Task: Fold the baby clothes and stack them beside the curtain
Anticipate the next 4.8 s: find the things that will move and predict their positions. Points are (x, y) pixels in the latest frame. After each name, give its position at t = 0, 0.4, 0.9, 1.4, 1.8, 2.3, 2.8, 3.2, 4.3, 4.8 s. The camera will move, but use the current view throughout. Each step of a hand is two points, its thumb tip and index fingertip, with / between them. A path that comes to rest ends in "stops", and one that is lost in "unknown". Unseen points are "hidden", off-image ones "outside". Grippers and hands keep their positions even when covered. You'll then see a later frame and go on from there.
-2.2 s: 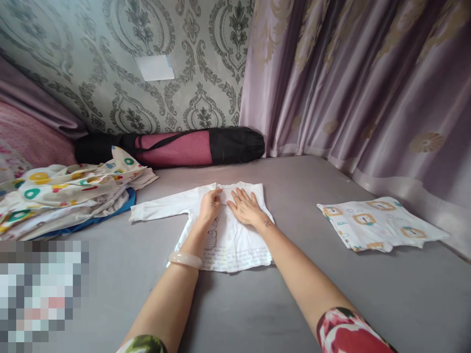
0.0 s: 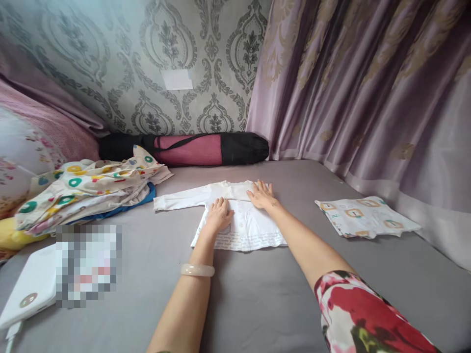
left hand: (231, 211)/(227, 201) (230, 211)/(229, 202) (221, 202)/(225, 199) (181, 194)/(175, 192) (169, 202)/(153, 208) (169, 201)/(164, 202) (176, 184)/(175, 180) (209, 179)/(207, 178) (215, 204)/(219, 194) (217, 197)/(219, 189)
right hand: (247, 191)/(253, 184) (233, 194)/(235, 187) (228, 193)/(229, 185) (223, 195)/(227, 187) (222, 196)/(227, 187) (216, 192)/(213, 189) (197, 196)/(203, 187) (238, 180)/(230, 185) (250, 187)/(248, 185) (257, 186)/(255, 181)

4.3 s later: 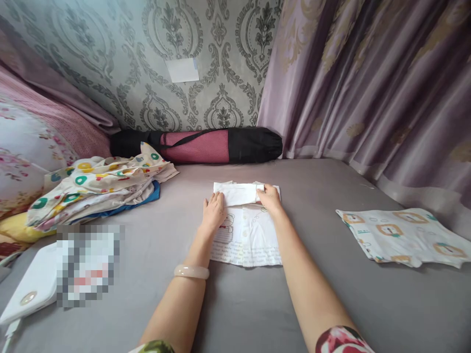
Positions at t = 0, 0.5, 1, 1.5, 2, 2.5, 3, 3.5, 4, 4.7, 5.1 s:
left hand: (218, 208)/(224, 196) (221, 200)/(224, 191) (234, 192)/(236, 184) (236, 194)/(234, 187) (236, 192)/(233, 184) (238, 194)/(236, 187) (234, 193)/(227, 188) (229, 191)/(221, 187) (232, 190)/(225, 183) (238, 194)/(239, 187) (239, 194)/(238, 192)
right hand: (258, 190)/(255, 187) (266, 190)/(264, 183) (239, 195)/(239, 185) (240, 198)/(239, 190) (244, 195)/(246, 184) (245, 196)/(247, 187) (250, 195)/(256, 187) (262, 191)/(271, 186) (255, 190)/(260, 182) (244, 195)/(244, 186) (243, 197)/(241, 189)

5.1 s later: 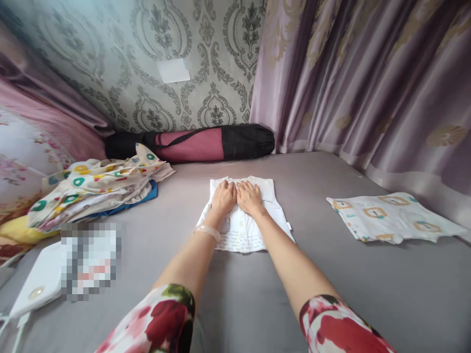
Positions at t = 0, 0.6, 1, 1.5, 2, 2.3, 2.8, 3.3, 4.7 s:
white long-sleeved baby shirt: (243, 216) (239, 214) (242, 217) (243, 217) (242, 215) (242, 207) (241, 196) (239, 193) (240, 191)
left hand: (234, 188)/(233, 186) (216, 219)/(219, 207) (204, 252)/(208, 243) (192, 241)/(210, 238) (200, 232)/(208, 228) (204, 212)/(210, 207) (211, 187)/(216, 183) (212, 185)/(211, 184) (221, 181)/(217, 178)
right hand: (238, 190)/(237, 183) (253, 224)/(251, 209) (285, 251)/(275, 244) (298, 245)/(276, 244) (288, 235)/(275, 234) (284, 210)/(269, 205) (272, 185)/(263, 178) (270, 183)/(271, 178) (259, 180)/(259, 175)

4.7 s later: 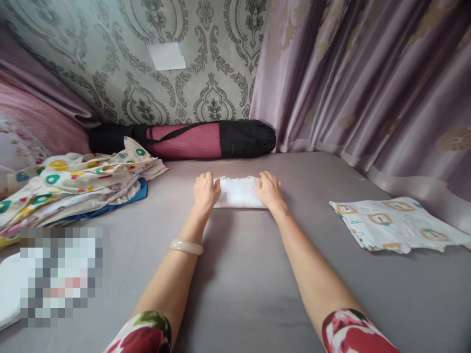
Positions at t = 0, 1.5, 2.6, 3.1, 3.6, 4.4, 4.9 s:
left hand: (218, 181)/(213, 178) (223, 189)/(219, 183) (213, 187)/(206, 182) (210, 185)/(206, 178) (222, 190)/(220, 183) (231, 191)/(227, 183) (235, 189)/(232, 181)
right hand: (260, 181)/(259, 175) (248, 189)/(251, 180) (263, 186)/(270, 180) (265, 186)/(270, 177) (256, 188)/(260, 181) unknown

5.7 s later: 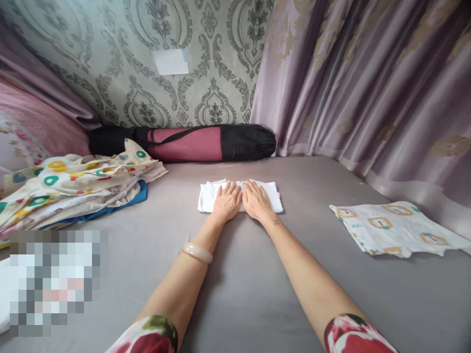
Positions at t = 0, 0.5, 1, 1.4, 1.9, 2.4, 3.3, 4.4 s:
left hand: (240, 194)/(240, 186) (236, 193)/(238, 187) (203, 188)/(205, 190) (201, 188)/(202, 191) (199, 188)/(201, 192) (199, 188)/(200, 192) (187, 184)/(191, 186) (211, 185)/(216, 183)
right hand: (244, 193)/(243, 184) (244, 195)/(243, 187) (231, 193)/(235, 184) (229, 192)/(233, 184) (222, 193)/(227, 184) (213, 192)/(219, 183) (195, 199)/(198, 188) (216, 194)/(217, 186)

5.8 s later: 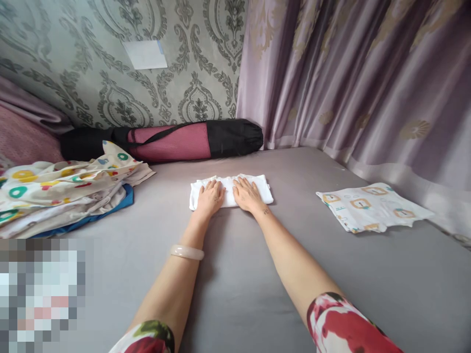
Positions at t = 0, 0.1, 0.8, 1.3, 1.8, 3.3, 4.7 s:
white long-sleeved baby shirt: (230, 192) (231, 192) (230, 192) (228, 192) (229, 192) (231, 192) (231, 175)
left hand: (223, 189)/(223, 184) (223, 189)/(222, 184) (201, 186)/(200, 185) (201, 209)/(195, 214) (198, 199)/(199, 198) (224, 193)/(222, 184) (197, 173)/(197, 166)
right hand: (236, 187)/(235, 179) (240, 185)/(240, 177) (251, 181)/(255, 175) (250, 181)/(253, 176) (249, 182)/(252, 178) (238, 185)/(238, 179) (259, 164)/(255, 161)

